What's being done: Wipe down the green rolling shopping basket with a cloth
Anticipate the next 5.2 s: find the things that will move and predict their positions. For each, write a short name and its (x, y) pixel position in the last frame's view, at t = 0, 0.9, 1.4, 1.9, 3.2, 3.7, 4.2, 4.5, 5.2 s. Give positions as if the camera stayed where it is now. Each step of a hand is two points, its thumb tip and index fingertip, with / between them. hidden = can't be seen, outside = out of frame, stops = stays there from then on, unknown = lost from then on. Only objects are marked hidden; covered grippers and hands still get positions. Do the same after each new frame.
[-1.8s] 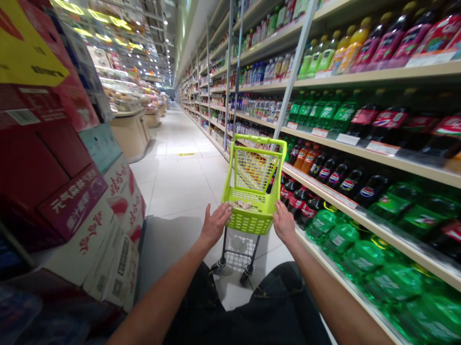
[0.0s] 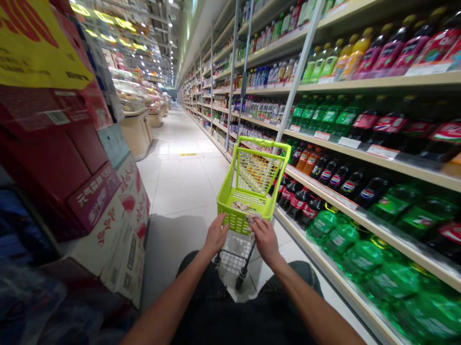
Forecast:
green rolling shopping basket: (252, 194) (252, 194) (253, 195) (253, 191) (254, 194) (257, 190) (250, 193) (247, 195) (243, 198)
crumpled whitish cloth: (253, 219) (238, 236) (222, 224) (228, 210) (265, 219) (269, 220) (284, 220) (290, 228) (291, 209)
left hand: (227, 226)/(228, 216) (218, 225)/(219, 217) (212, 223)/(212, 216) (215, 213)/(222, 204) (231, 215)/(237, 213) (261, 231)/(267, 221) (266, 218)/(264, 216) (262, 214)/(260, 208) (232, 202)/(238, 188)
right hand: (254, 237)/(247, 231) (239, 232)/(234, 230) (223, 226)/(219, 221) (230, 217)/(226, 210) (272, 224)/(266, 211) (276, 227)/(269, 216) (289, 227)/(281, 218) (294, 234)/(286, 225) (287, 211)/(281, 204)

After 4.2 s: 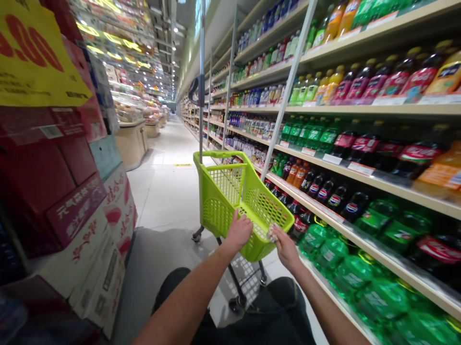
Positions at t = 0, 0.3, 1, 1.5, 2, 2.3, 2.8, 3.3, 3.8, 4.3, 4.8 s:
green rolling shopping basket: (239, 205) (237, 207) (232, 210) (228, 211) (227, 213) (231, 214) (235, 213) (235, 210) (235, 212) (229, 216) (234, 213)
crumpled whitish cloth: (272, 233) (277, 241) (279, 221) (247, 208) (229, 206) (203, 189) (237, 210) (264, 215) (247, 186) (179, 174) (193, 187)
left hand: (254, 230)/(252, 229) (249, 227)/(249, 220) (220, 214)/(227, 200) (196, 210)/(204, 196) (181, 200)/(183, 186) (184, 201)/(186, 185) (211, 216)/(219, 200) (218, 218)/(223, 200) (181, 199)/(183, 180) (175, 204)/(182, 183) (179, 207)/(187, 184)
right hand: (277, 240)/(269, 231) (281, 248)/(274, 238) (276, 224)/(269, 216) (247, 213)/(242, 204) (229, 210)/(222, 202) (206, 194)/(199, 187) (246, 215)/(239, 207) (269, 222)/(263, 212) (253, 192)/(246, 182) (187, 180)/(171, 172) (195, 199)/(185, 192)

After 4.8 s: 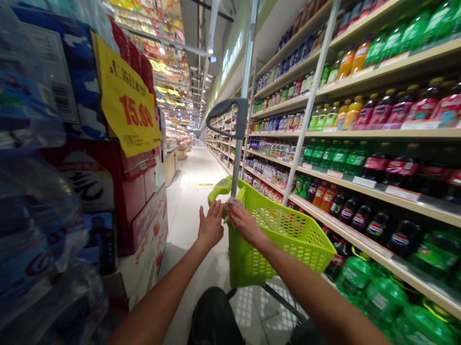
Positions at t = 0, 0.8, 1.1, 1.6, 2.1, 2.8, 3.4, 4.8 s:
crumpled whitish cloth: (230, 206) (252, 230) (258, 247) (270, 244) (280, 250) (298, 240) (302, 263) (331, 254)
left hand: (217, 224)/(224, 204) (236, 235)/(242, 216) (244, 234)/(250, 217) (265, 249)/(266, 237) (281, 255)/(283, 259) (275, 253)/(281, 243) (289, 268)/(296, 266) (289, 263)/(290, 249)
right hand: (232, 217)/(224, 210) (252, 244)/(245, 236) (260, 253)/(251, 245) (275, 255)/(270, 240) (280, 263)/(279, 247) (298, 261)/(288, 248) (311, 265)/(298, 256) (330, 268)/(319, 254)

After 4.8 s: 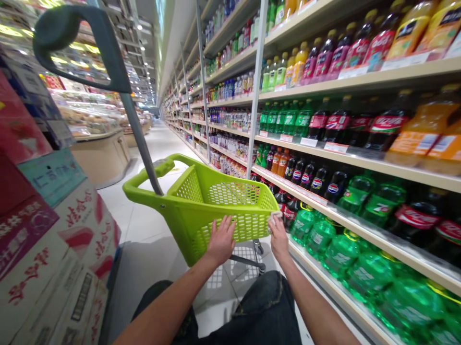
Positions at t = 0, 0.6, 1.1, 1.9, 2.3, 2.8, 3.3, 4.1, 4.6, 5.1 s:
green rolling shopping basket: (209, 208) (208, 209) (206, 209) (204, 213) (203, 215) (202, 215) (200, 218) (196, 221) (203, 215) (207, 214)
crumpled whitish cloth: (276, 217) (254, 232) (242, 227) (220, 241) (212, 243) (196, 233) (161, 206) (201, 209) (224, 211) (262, 212)
left hand: (233, 238)/(235, 223) (223, 242)/(227, 226) (219, 243)/(224, 224) (191, 249)/(196, 231) (185, 249)/(189, 230) (170, 249)/(174, 228) (152, 248)/(154, 228) (150, 218)/(154, 197) (170, 219)/(177, 200) (178, 221)/(183, 200)
right hand: (275, 229)/(266, 219) (259, 239)/(249, 230) (245, 240)/(235, 232) (222, 247)/(211, 241) (214, 247)/(203, 242) (197, 242)/(185, 237) (166, 229)/(153, 222) (201, 212)/(193, 204) (230, 219)/(222, 209) (264, 219)/(257, 209)

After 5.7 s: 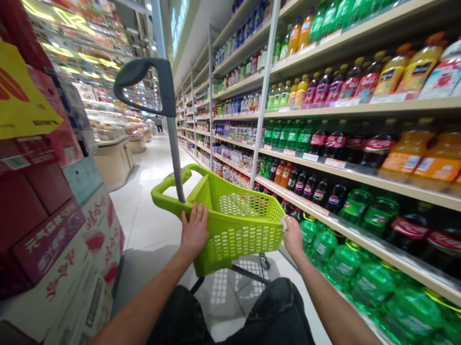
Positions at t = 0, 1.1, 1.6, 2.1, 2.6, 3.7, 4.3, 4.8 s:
green rolling shopping basket: (227, 219) (230, 219) (229, 219) (228, 220) (223, 223) (223, 230) (229, 225) (228, 223)
crumpled whitish cloth: (285, 223) (260, 248) (248, 242) (231, 222) (207, 213) (173, 195) (184, 242) (199, 225)
left hand: (204, 227)/(207, 207) (207, 230)/(211, 208) (207, 231)/(211, 209) (205, 233)/(210, 212) (173, 214)/(171, 196) (168, 217)/(168, 196) (172, 222)/(173, 198) (174, 222)/(179, 197)
right hand: (284, 229)/(278, 219) (269, 252)/(257, 240) (254, 248)/(243, 238) (238, 238)/(228, 229) (214, 231)/(203, 223) (180, 203)/(165, 199) (184, 245)/(172, 245) (202, 238)/(191, 233)

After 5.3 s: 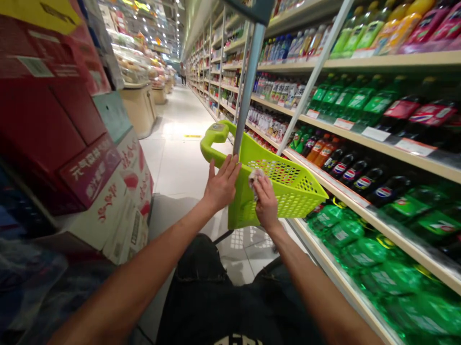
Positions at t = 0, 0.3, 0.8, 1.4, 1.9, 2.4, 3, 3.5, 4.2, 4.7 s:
green rolling shopping basket: (263, 182) (263, 178) (260, 175) (260, 175) (259, 175) (259, 175) (263, 174) (260, 171) (265, 168) (269, 166)
crumpled whitish cloth: (256, 177) (254, 196) (283, 186) (282, 206) (290, 208) (314, 206) (305, 188) (283, 184) (313, 187) (288, 178)
left hand: (232, 184)/(240, 164) (245, 187)/(255, 172) (264, 190)/(269, 179) (275, 195)/(281, 185) (278, 198)/(284, 188) (276, 200)/(283, 190) (266, 192)/(272, 178) (256, 188)/(260, 175) (259, 187)/(263, 172) (223, 163)/(224, 147)
right hand: (255, 199)/(247, 188) (260, 205)/(252, 195) (284, 206)/(279, 193) (289, 213)/(281, 202) (299, 214)/(291, 203) (316, 215)/(313, 203) (312, 197)/(309, 186) (291, 191)/(283, 180) (314, 191)/(306, 184) (290, 183)/(284, 173)

